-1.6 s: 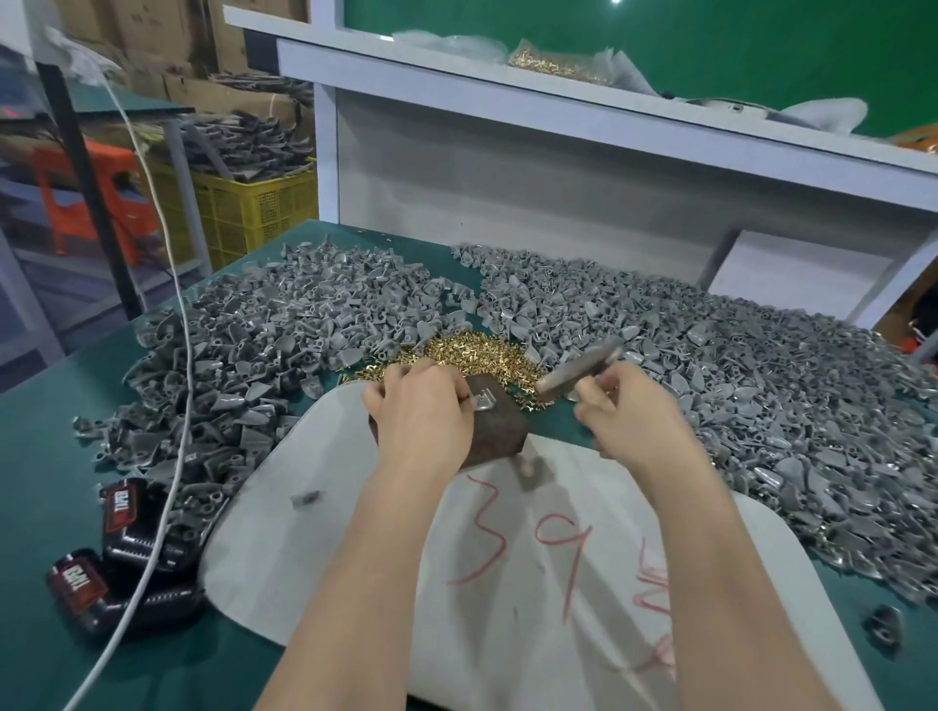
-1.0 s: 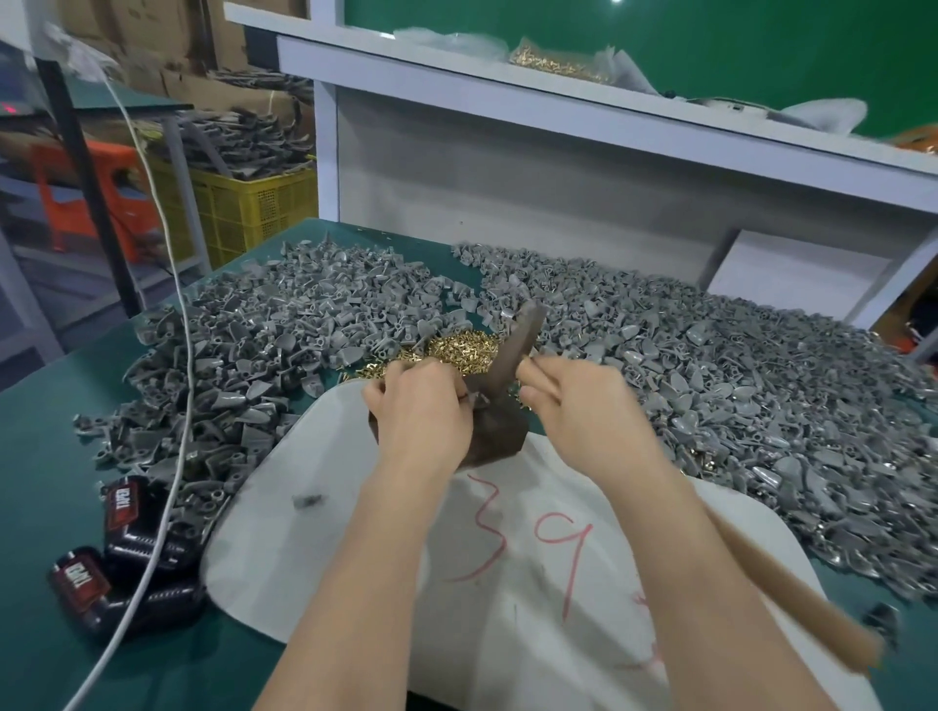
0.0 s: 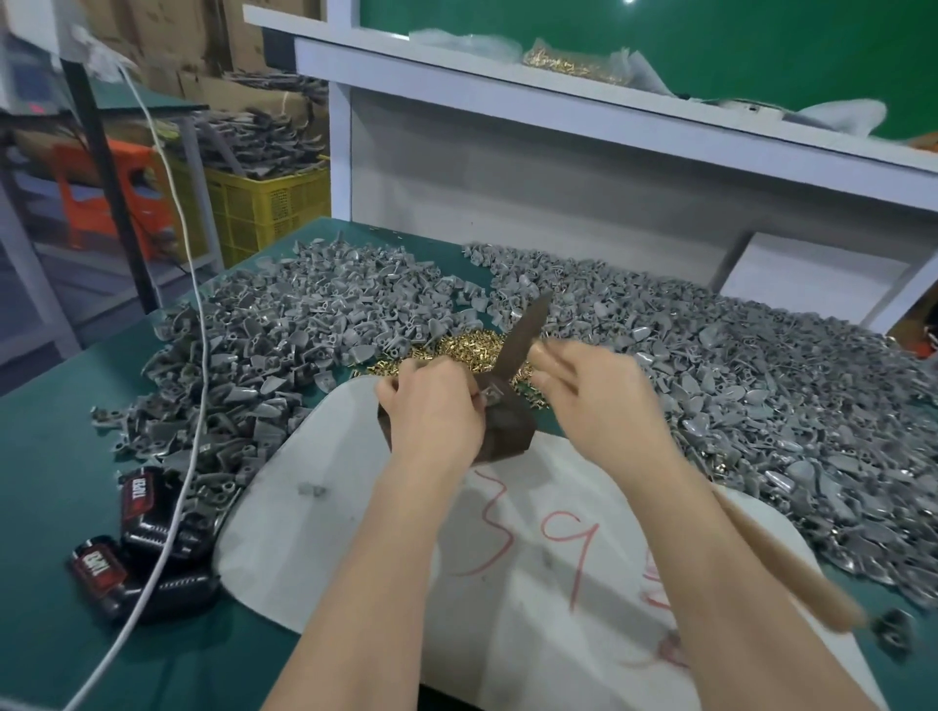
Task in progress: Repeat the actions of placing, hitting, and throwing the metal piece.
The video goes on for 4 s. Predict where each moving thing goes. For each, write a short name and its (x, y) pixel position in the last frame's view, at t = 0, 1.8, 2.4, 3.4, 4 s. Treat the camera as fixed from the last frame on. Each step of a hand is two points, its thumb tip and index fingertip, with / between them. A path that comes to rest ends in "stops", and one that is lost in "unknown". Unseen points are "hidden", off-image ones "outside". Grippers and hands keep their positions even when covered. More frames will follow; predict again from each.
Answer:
hammer with wooden handle: (525, 339) (679, 550) stops
small grey metal piece: hidden (405, 304) (471, 341) (475, 394) (478, 394)
left hand: (470, 380)/(471, 386) (384, 288)/(377, 247) (465, 342)/(460, 338) (452, 378)/(462, 379) (457, 379)/(465, 379)
right hand: (537, 364)/(535, 343) (401, 314)/(406, 304) (525, 356)/(514, 351) (500, 380)/(494, 383) (515, 341)/(515, 342)

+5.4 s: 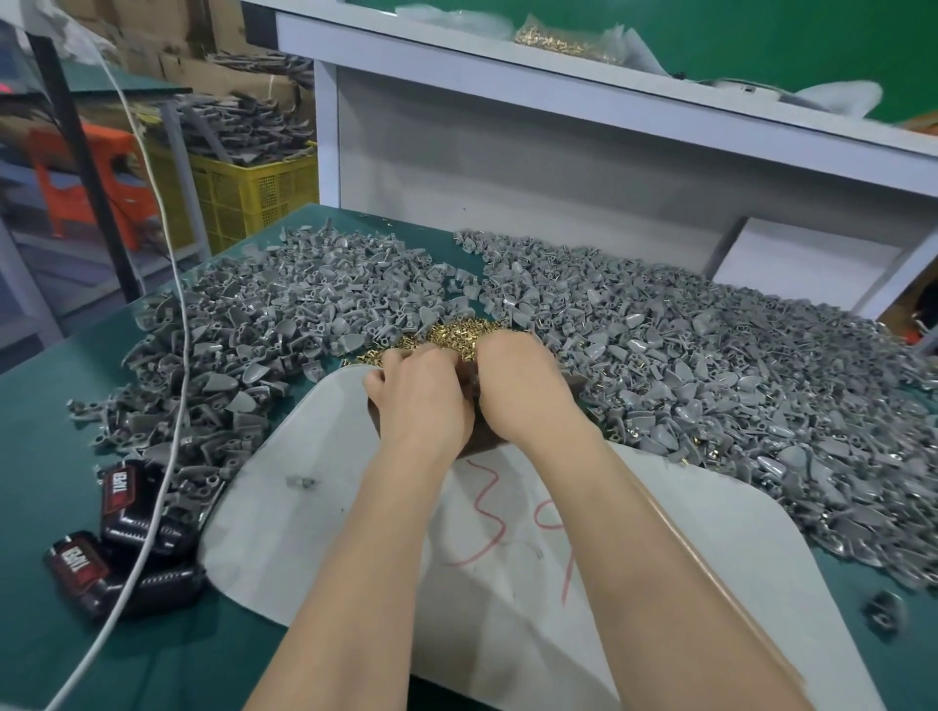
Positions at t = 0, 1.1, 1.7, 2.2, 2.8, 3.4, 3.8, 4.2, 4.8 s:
hammer with wooden handle: (677, 537) (677, 537) (677, 537) (572, 386) (520, 339) (514, 340) (540, 315) (516, 342) (543, 354)
left hand: (444, 378)/(461, 380) (460, 369)/(464, 376) stops
right hand: (492, 360)/(482, 356) (487, 369)/(484, 375) (481, 363)/(479, 367) (577, 413)/(590, 421) (536, 362)/(518, 330) (532, 366)/(516, 335) (551, 349)/(541, 317) (535, 372)/(519, 332) (549, 363)/(545, 380)

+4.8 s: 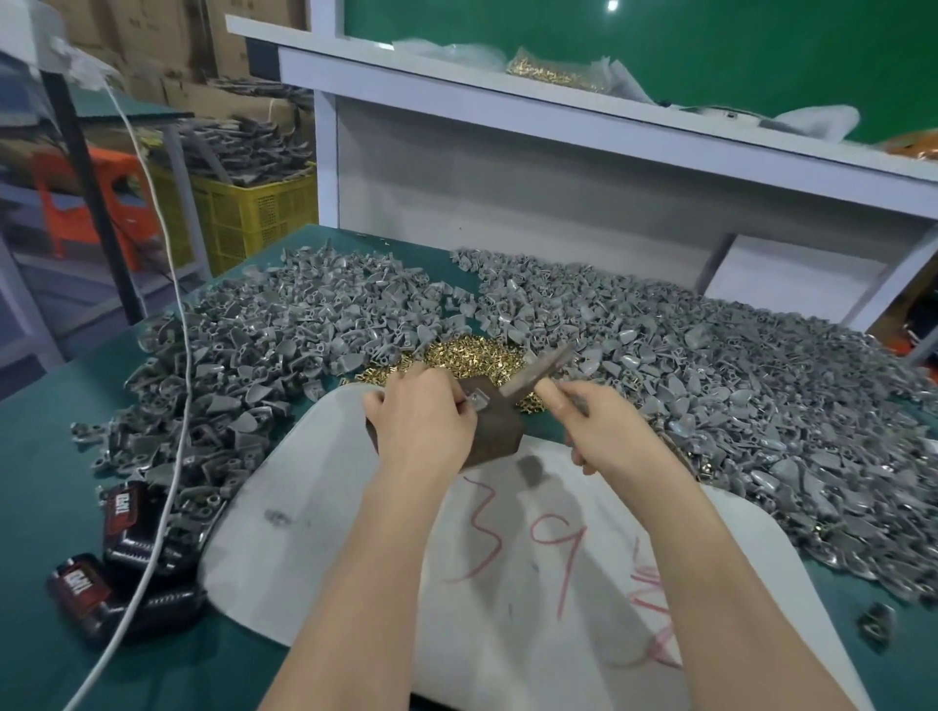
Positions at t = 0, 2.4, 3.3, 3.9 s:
hammer with wooden handle: (538, 372) (662, 549) stops
small grey metal piece: hidden hidden (408, 324) (433, 329)
left hand: (456, 389)/(461, 393) (322, 326)/(297, 292) (403, 335)/(398, 321) (421, 327)/(421, 329)
right hand: (544, 380)/(540, 397) (328, 350)/(328, 362) (419, 375)/(429, 366) (439, 333)/(440, 334)

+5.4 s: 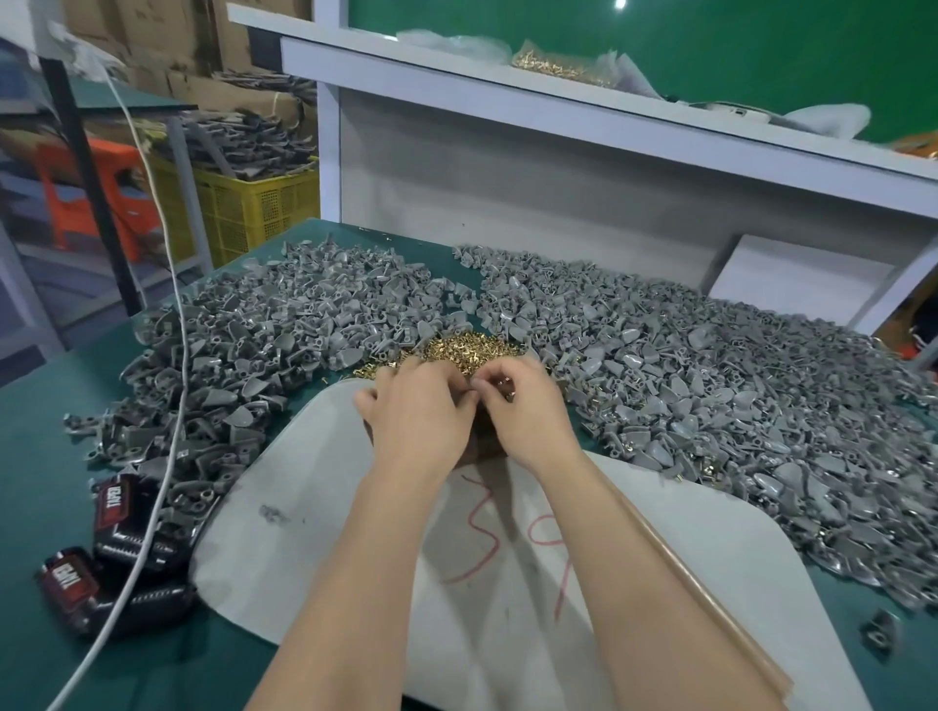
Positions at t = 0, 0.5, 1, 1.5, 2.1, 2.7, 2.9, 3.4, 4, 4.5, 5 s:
hammer with wooden handle: (667, 553) (667, 553) (667, 553) (667, 553) (549, 405) (625, 506) (668, 564) (668, 564) (540, 408) (561, 342) (514, 367)
small grey metal piece: (471, 387) hidden hidden hidden (482, 400) stops
right hand: (476, 379)/(470, 382) (485, 386)/(481, 389) (488, 385)/(485, 390) (489, 386)/(480, 377) (552, 430)/(569, 425) (487, 378)/(488, 375) (480, 383)/(482, 389) (488, 385)/(486, 390) (538, 414)/(560, 422) (571, 369)/(570, 364) (542, 380)/(534, 363)

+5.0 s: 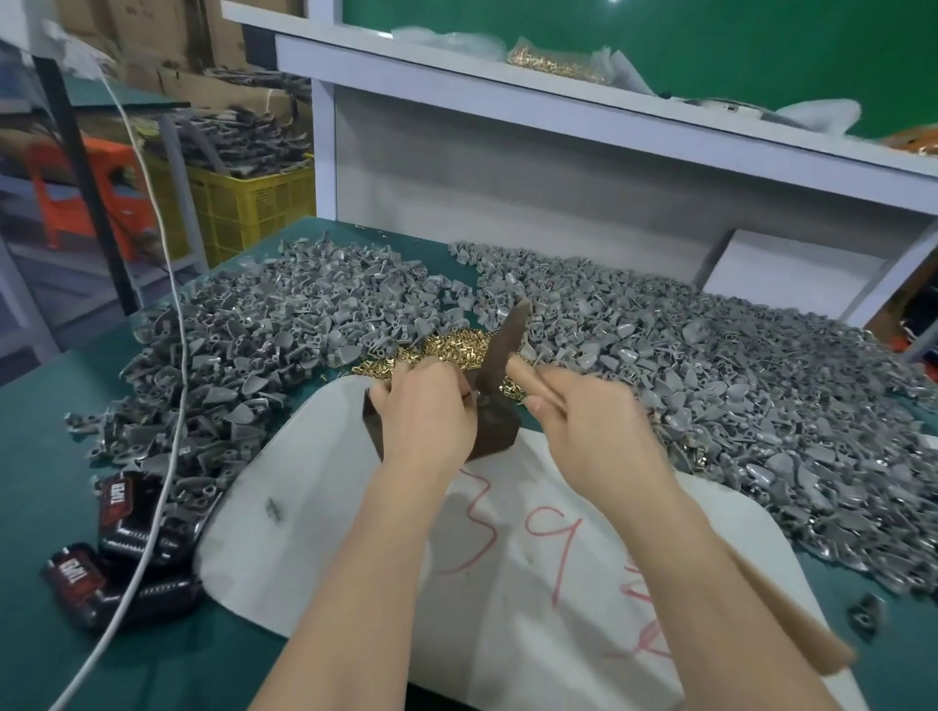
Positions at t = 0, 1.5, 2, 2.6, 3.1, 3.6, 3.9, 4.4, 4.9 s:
hammer with wooden handle: (510, 361) (567, 451) stops
small grey metal piece: hidden hidden hidden hidden (412, 321) (475, 333) (453, 343) (420, 339) (448, 355)
left hand: (463, 380)/(467, 386) (475, 352)/(473, 337) (339, 340)/(324, 312) (354, 337)/(342, 307) (364, 327)/(347, 295) (458, 321)/(465, 312) (439, 337)/(442, 319) (434, 329)/(425, 319) (454, 348)/(464, 335)
right hand: (538, 374)/(530, 357) (546, 337)/(537, 323) (381, 356)/(363, 341) (421, 332)/(409, 329) (399, 325)/(399, 311) (467, 342)/(468, 332) (512, 334)/(492, 318) (487, 374)/(479, 379) (489, 364)/(485, 375)

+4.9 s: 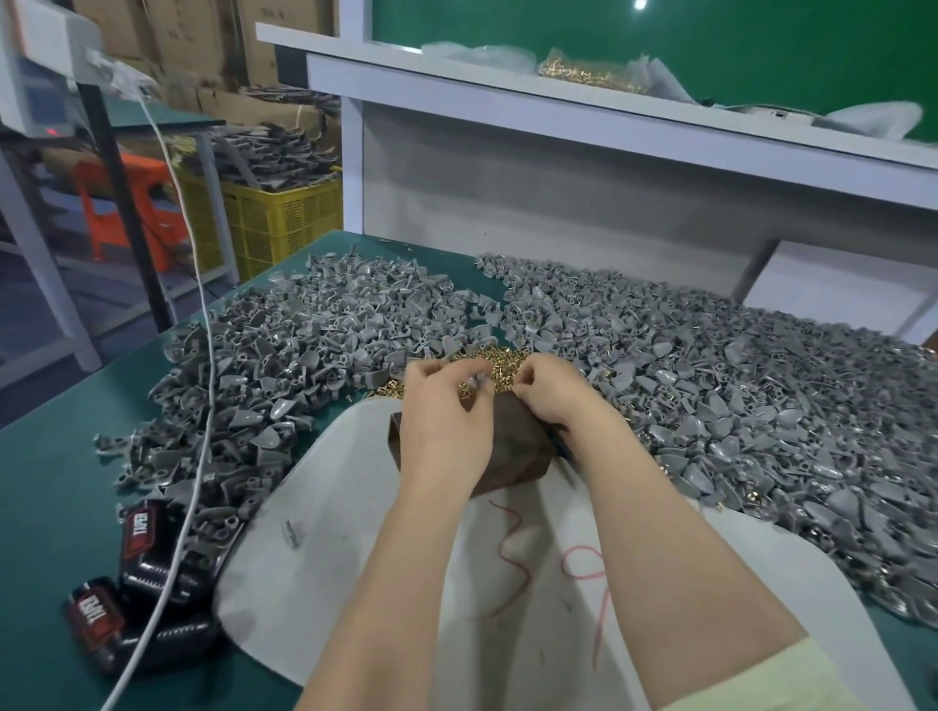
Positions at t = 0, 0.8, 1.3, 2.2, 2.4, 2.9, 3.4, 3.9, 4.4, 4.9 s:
hammer with wooden handle: (561, 444) hidden hidden hidden hidden hidden hidden (568, 428) (578, 339) (552, 344)
small grey metal piece: (478, 380) (492, 414) (492, 415) (501, 419) (500, 418) (496, 420) (492, 414) (504, 422) stops
left hand: (485, 373)/(495, 358) (472, 405)/(478, 402) (472, 403)/(478, 403) (481, 404)/(489, 405) (482, 404)/(489, 404) (482, 400)/(489, 405) (474, 404)/(483, 409) (483, 405)/(490, 408) (484, 407)/(487, 410) (484, 405)/(490, 417)
right hand: (518, 385)/(514, 397) (523, 395)/(510, 391) (524, 422)/(526, 425) (531, 398)/(522, 395) (509, 401)/(500, 400) (500, 405)/(496, 409) (499, 398)/(496, 403) (575, 465)/(599, 473) (602, 376)/(597, 336) (575, 388)/(568, 339)

